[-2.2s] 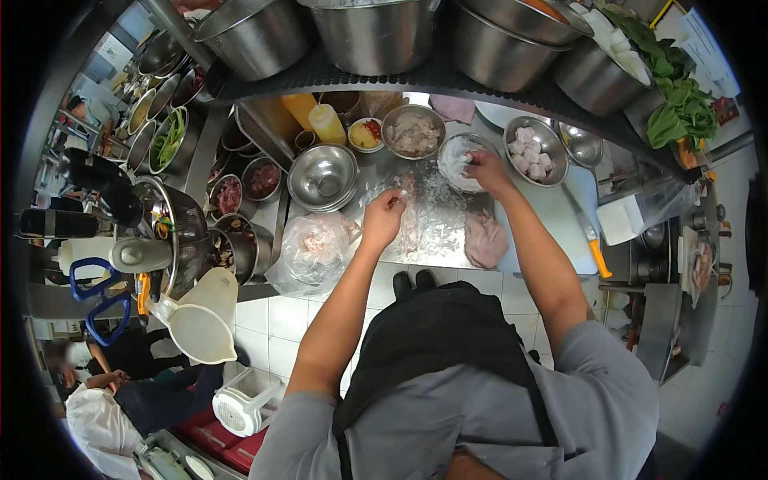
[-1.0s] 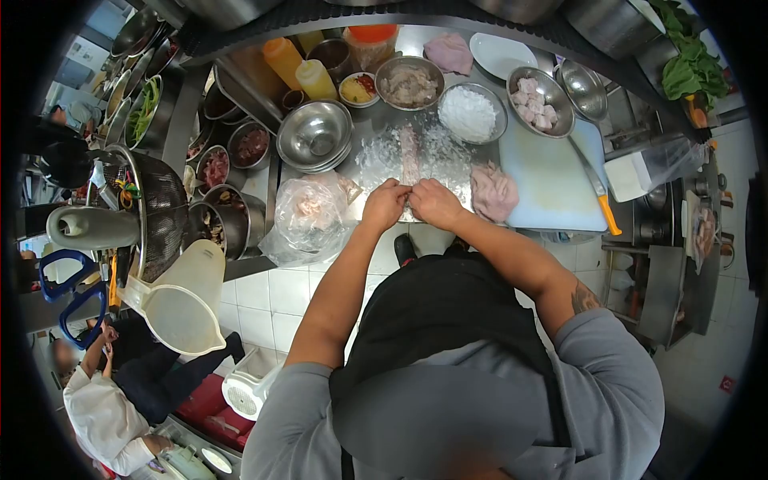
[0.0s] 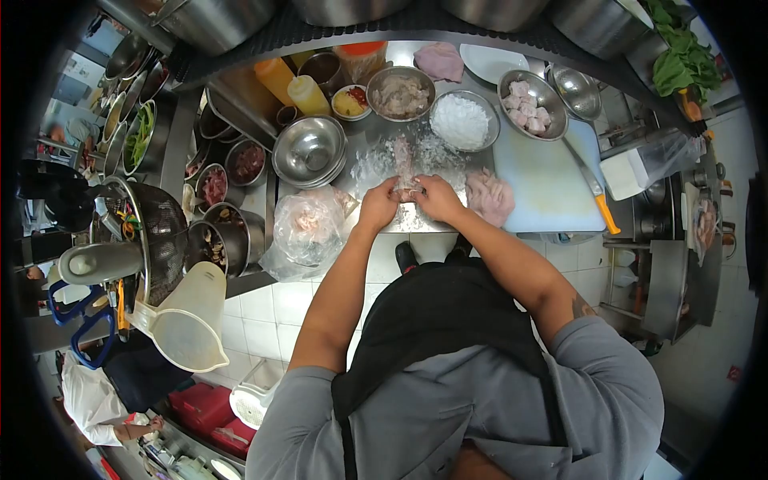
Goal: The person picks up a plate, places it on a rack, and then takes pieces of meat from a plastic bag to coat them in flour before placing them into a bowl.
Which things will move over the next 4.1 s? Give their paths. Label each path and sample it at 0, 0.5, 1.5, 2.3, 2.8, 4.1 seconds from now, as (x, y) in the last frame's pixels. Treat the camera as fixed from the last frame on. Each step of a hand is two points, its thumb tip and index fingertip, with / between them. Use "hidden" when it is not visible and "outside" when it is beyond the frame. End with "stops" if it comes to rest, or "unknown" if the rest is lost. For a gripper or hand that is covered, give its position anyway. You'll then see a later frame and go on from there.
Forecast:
left hand: (400, 194)/(398, 182) (405, 201)/(401, 187) (407, 210)/(404, 192) (403, 189)/(399, 177) stops
right hand: (417, 194)/(416, 186) (417, 202)/(415, 189) (422, 209)/(417, 195) (416, 192)/(412, 176) (416, 190)/(414, 174) (413, 182)/(411, 167)

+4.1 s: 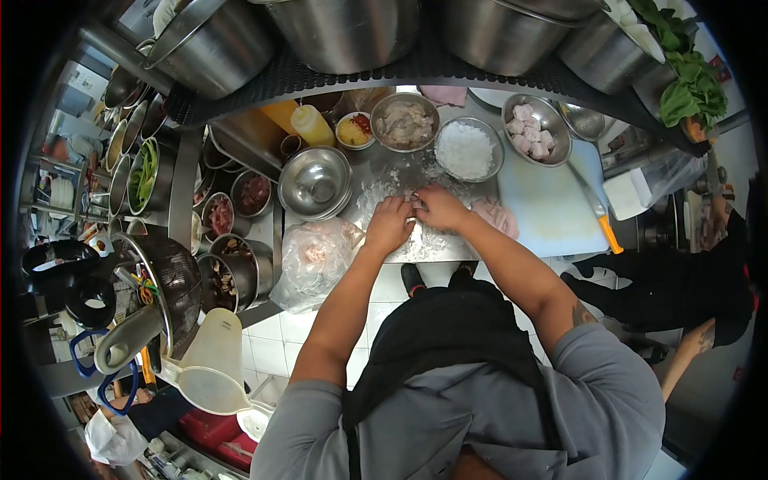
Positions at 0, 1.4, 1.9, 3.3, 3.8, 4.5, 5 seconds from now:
thin strip of raw meat: (413, 200) (419, 195) (421, 199) (460, 198) (458, 196) (462, 152) (460, 153)
left hand: (410, 223)/(408, 205) (412, 215)/(414, 195) (411, 199)/(413, 193) (455, 195)/(450, 178) (440, 182)/(436, 187) (398, 254)/(400, 250) (389, 272)/(391, 270)
right hand: (419, 213)/(416, 198) (423, 202)/(422, 190) (429, 204)/(425, 190) (471, 218)/(457, 174) (460, 204)/(448, 192) (466, 161)/(462, 145) (470, 165)/(455, 146)

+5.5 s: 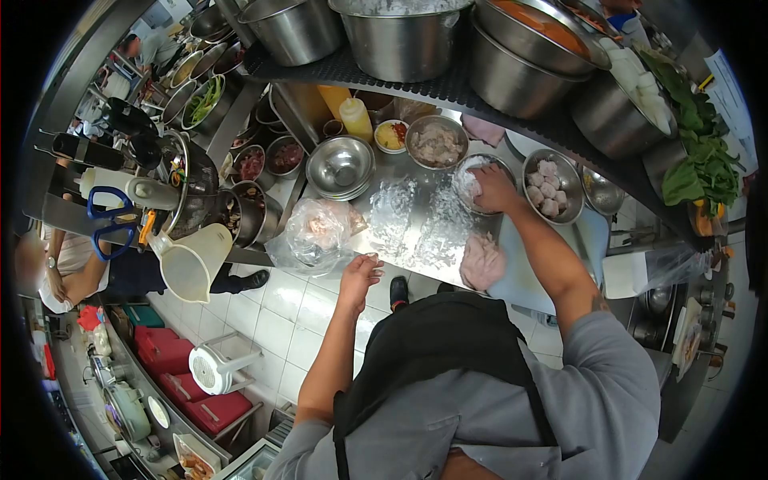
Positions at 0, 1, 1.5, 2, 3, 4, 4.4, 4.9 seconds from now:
thin strip of raw meat: (473, 185) (474, 185) (474, 185) (486, 170) (489, 174) (494, 171) (494, 172) (488, 169)
right hand: (480, 196)/(472, 172) (481, 198)/(474, 176) (481, 198)/(476, 180) (488, 179)/(484, 166) (490, 190)/(489, 159) (498, 183)/(497, 155) (503, 186)/(495, 157) (497, 182)/(495, 154)

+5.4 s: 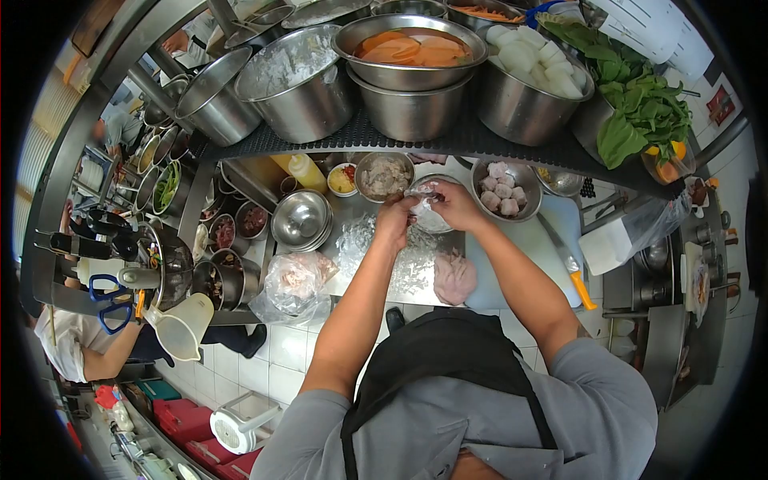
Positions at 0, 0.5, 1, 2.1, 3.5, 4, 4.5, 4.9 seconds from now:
left hand: (414, 199)/(415, 193) (409, 201)/(412, 199) (415, 209)/(417, 205) (372, 278)/(373, 276) (351, 282)/(351, 278) (291, 277)/(287, 274) (294, 292)/(287, 277) (293, 282)/(289, 268)
right hand: (429, 204)/(422, 187) (424, 212)/(417, 198) (430, 223)/(424, 207) (516, 183)/(519, 175) (505, 169)/(510, 163) (357, 251)/(351, 242) (310, 279)/(310, 278) (315, 267)/(311, 263)

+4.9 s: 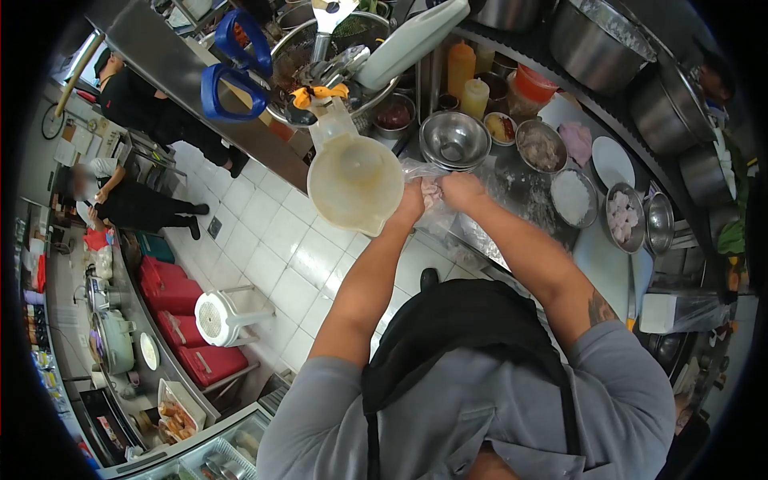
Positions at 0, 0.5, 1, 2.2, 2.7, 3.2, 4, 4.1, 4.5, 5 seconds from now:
thin strip of raw meat: hidden hidden hidden (420, 176) (409, 184) (421, 168) (418, 182) (417, 182) (414, 175) (402, 167)
left hand: (417, 196)/(416, 180) (415, 204)/(412, 196) (418, 183)/(414, 164) (405, 175)/(408, 173) (391, 174)/(390, 173) (422, 177)/(425, 166) (416, 183)/(414, 180) (416, 180)/(414, 180) (413, 176)/(406, 175) (388, 157)/(387, 160)
right hand: (449, 192)/(443, 187) (427, 186)/(428, 185) (428, 181)/(428, 182) (427, 181)/(417, 170) (425, 200)/(422, 195) (432, 175)/(415, 145) (429, 190)/(431, 188) (426, 189)/(429, 188) (420, 187)/(425, 186) (421, 189)/(420, 186)

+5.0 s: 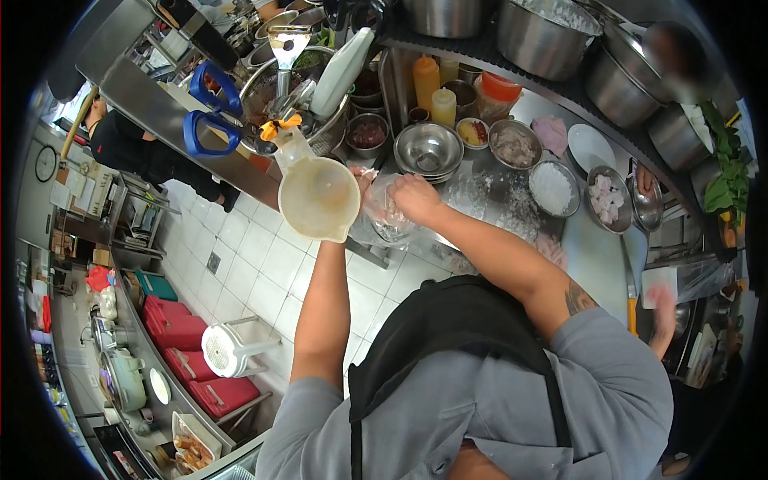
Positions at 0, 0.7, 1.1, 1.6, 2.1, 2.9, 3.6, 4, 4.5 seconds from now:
thin strip of raw meat: (379, 184) (404, 162) (419, 165) (403, 190) (384, 193) (477, 208) (493, 223) (492, 214) (492, 217)
left hand: (365, 176)/(364, 179) (407, 161)/(397, 158) (412, 142)/(404, 139) (376, 163)/(370, 165) (359, 186)/(352, 190) (477, 226)/(480, 210) (482, 246)/(478, 249) (484, 248)/(468, 241) (479, 259)/(485, 245)
right hand: (401, 202)/(400, 199) (406, 180)/(398, 157) (438, 171)/(431, 164) (444, 226)/(447, 221) (407, 207)/(401, 197) (481, 199)/(476, 193) (503, 197)/(501, 193) (505, 186)/(504, 181) (501, 224)/(492, 211)

